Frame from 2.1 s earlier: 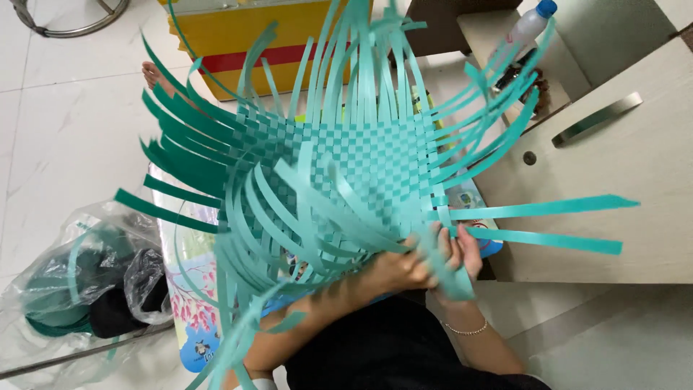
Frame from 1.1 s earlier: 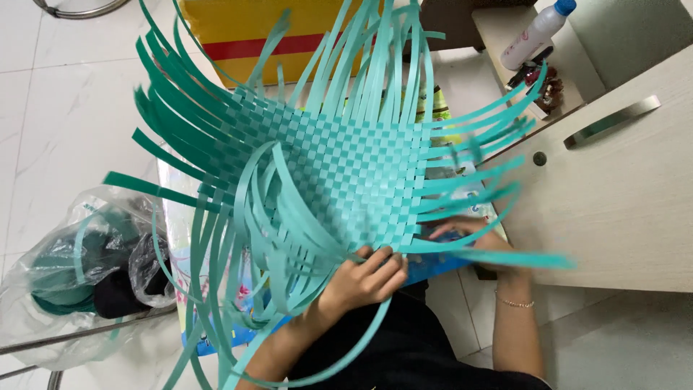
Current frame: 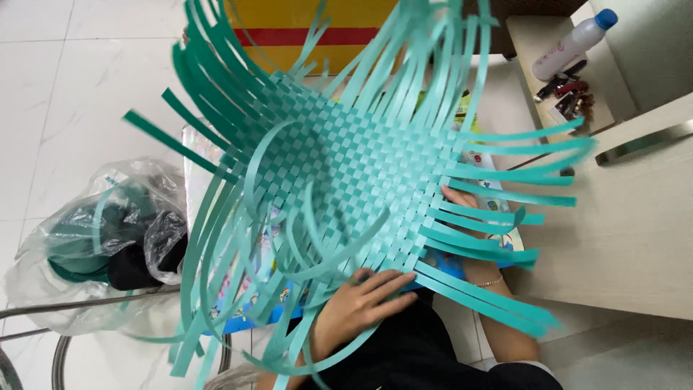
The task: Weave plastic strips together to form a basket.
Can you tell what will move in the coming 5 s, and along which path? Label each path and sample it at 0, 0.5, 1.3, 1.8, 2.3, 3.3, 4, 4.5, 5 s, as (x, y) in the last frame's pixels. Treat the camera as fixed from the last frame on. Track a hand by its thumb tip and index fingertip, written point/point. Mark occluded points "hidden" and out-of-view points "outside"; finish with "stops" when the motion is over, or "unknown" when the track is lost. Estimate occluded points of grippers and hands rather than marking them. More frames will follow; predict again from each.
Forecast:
teal woven plastic strip basket base: (352, 173) (361, 171) (363, 164) (367, 187) (351, 192) (343, 194) (348, 183) (343, 187) (344, 174)
left hand: (377, 291)/(411, 291) (83, 255)/(119, 265) (251, 154)/(245, 151) (270, 167)/(268, 163) (265, 160)/(264, 154) (265, 157)/(263, 150) (265, 158)/(262, 150) (267, 162)/(263, 153) (268, 163)/(262, 150)
right hand: (446, 196)/(439, 189) (452, 186)/(450, 183) (441, 237)/(445, 255) (422, 246)/(438, 259) (371, 273)/(398, 291) (355, 283)/(388, 300) (372, 285)/(407, 301) (353, 281)/(388, 298) (384, 227)/(391, 253)

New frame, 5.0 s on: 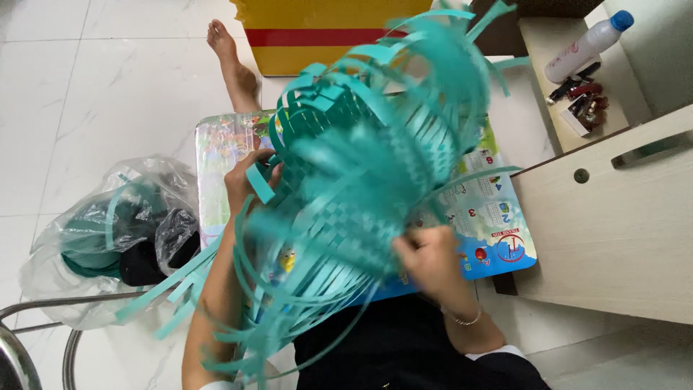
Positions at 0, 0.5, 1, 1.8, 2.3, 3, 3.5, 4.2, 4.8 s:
teal woven plastic strip basket base: (357, 179) (375, 184) (388, 179) (377, 164) (373, 163) (358, 158) (365, 153) (380, 136) (368, 134)
left hand: (281, 166)/(275, 153) (286, 169)/(279, 156) (280, 189)/(264, 156) (363, 368)/(366, 326) (368, 350)/(357, 324) (359, 238)/(347, 214) (377, 192)/(331, 148) (409, 161)/(412, 153) (368, 126)/(374, 129)
right hand: (399, 234)/(405, 260) (443, 227)/(441, 253) (462, 223)/(470, 246) (453, 228)/(446, 245) (415, 237)/(419, 239) (437, 208)/(430, 238) (457, 181)/(430, 203) (483, 139)/(508, 120) (430, 119)/(474, 61)

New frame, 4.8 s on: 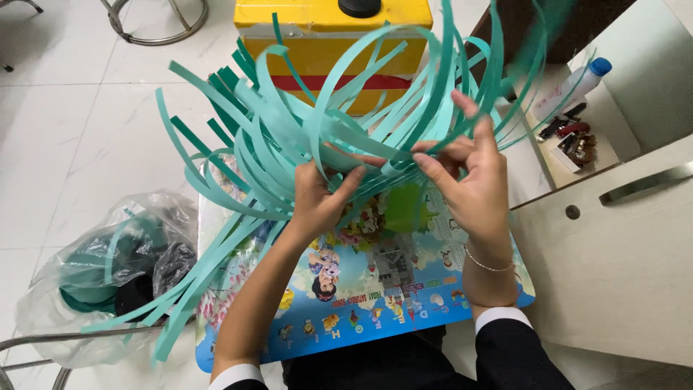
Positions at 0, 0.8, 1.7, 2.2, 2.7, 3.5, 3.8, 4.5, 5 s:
teal woven plastic strip basket base: (363, 168) (358, 174) (360, 166) (362, 167) (365, 161) (341, 162) (339, 157) stops
left hand: (363, 161)/(368, 164) (377, 179)/(379, 169) (354, 148)/(345, 137) (370, 175)/(347, 166) (369, 158)/(348, 167) (380, 183)/(388, 175) (379, 186)/(371, 185) (376, 185)/(370, 192) (378, 182)/(368, 184)
right hand: (416, 156)/(450, 109) (406, 158)/(414, 163) (410, 152)/(417, 153) (413, 148)/(418, 149) (416, 147)/(421, 146) (395, 177)/(395, 169) (406, 169)/(403, 175) (404, 167)/(396, 163) (407, 170)/(401, 146)

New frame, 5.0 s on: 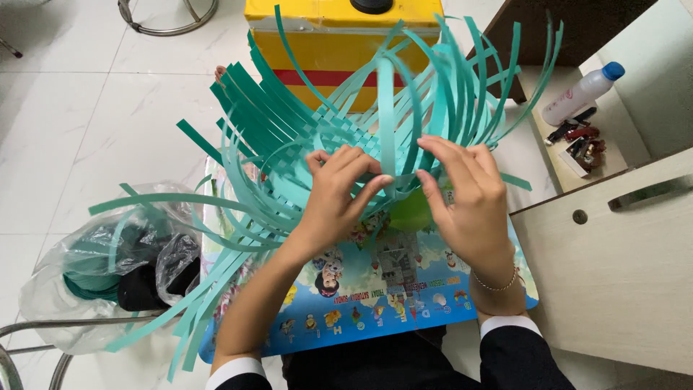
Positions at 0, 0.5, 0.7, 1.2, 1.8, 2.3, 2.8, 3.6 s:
teal woven plastic strip basket base: (352, 152) (345, 153) (347, 153) (347, 154) (353, 159) (354, 160) (360, 155) (365, 158)
left hand: (391, 179)/(381, 181) (387, 182)/(378, 184) (387, 184)/(378, 186) (394, 181)/(385, 183) (409, 200)/(400, 198) (405, 187)/(392, 187) (399, 176)/(391, 177) (414, 201)/(404, 196)
right hand: (421, 167)/(417, 143) (421, 166)/(434, 148) (408, 170)/(406, 166) (428, 149)/(424, 159) (409, 165)/(393, 161) (409, 171)/(422, 113) (436, 150)/(428, 147) (404, 183)/(407, 137)

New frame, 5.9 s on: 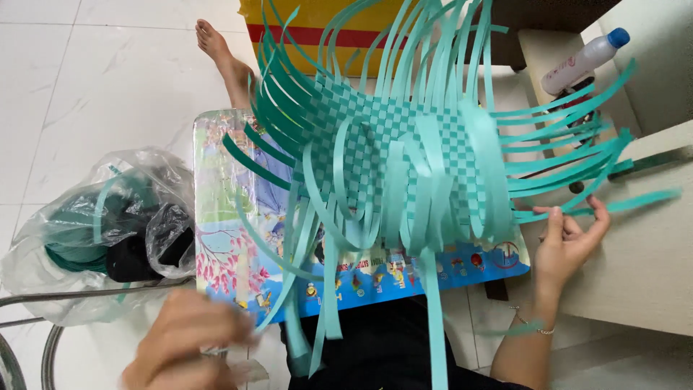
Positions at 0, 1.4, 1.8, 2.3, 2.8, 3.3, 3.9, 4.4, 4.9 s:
teal woven plastic strip basket base: (395, 157) (406, 160) (403, 157) (401, 157) (401, 157) (406, 151) (410, 151) (413, 154) (392, 167)
left hand: (223, 377)/(232, 386) (256, 272)/(245, 251) (267, 283)/(281, 236) (317, 267)/(328, 249) (325, 272)/(326, 268) (246, 278)/(264, 250) (272, 26)/(211, 27) (300, 119)/(285, 90) (291, 146)/(285, 123)
right hand: (559, 209)/(585, 200) (464, 251)/(450, 240) (461, 258)/(431, 237) (447, 234)/(459, 260) (447, 245)/(451, 237) (505, 227)/(499, 216) (526, 141)/(511, 119) (480, 95)/(488, 82) (479, 87)/(483, 68)

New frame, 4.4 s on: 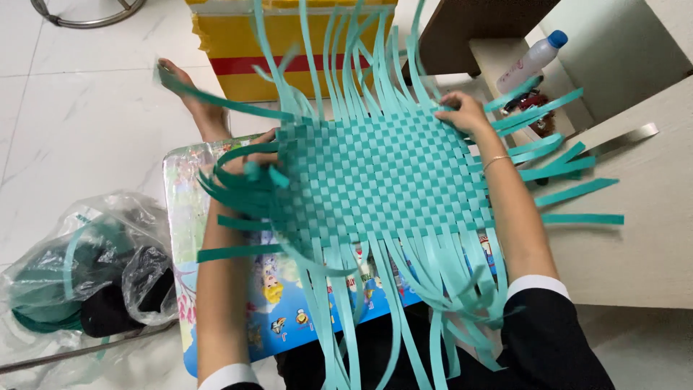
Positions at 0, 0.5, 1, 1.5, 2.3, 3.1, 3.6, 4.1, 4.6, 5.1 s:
teal woven plastic strip basket base: (379, 179) (358, 197) (360, 197) (354, 202) (357, 195) (358, 191) (361, 189) (363, 188) (351, 192) (356, 196)
left hand: (261, 160)/(243, 133) (255, 188)/(247, 165) (250, 192)/(251, 157) (248, 191)/(250, 157) (250, 186)/(254, 156) (253, 179)/(256, 148) (252, 182)/(256, 155) (249, 183)/(252, 160) (239, 178)/(241, 152) outside
right hand: (436, 115)/(441, 102) (430, 113)/(430, 95) (421, 118)/(420, 105) (418, 122)/(423, 109) (545, 366)/(528, 367) (420, 229)/(404, 238) (419, 109)/(395, 95) (412, 111)/(400, 108) (408, 124)/(403, 105) (416, 132)/(417, 116)

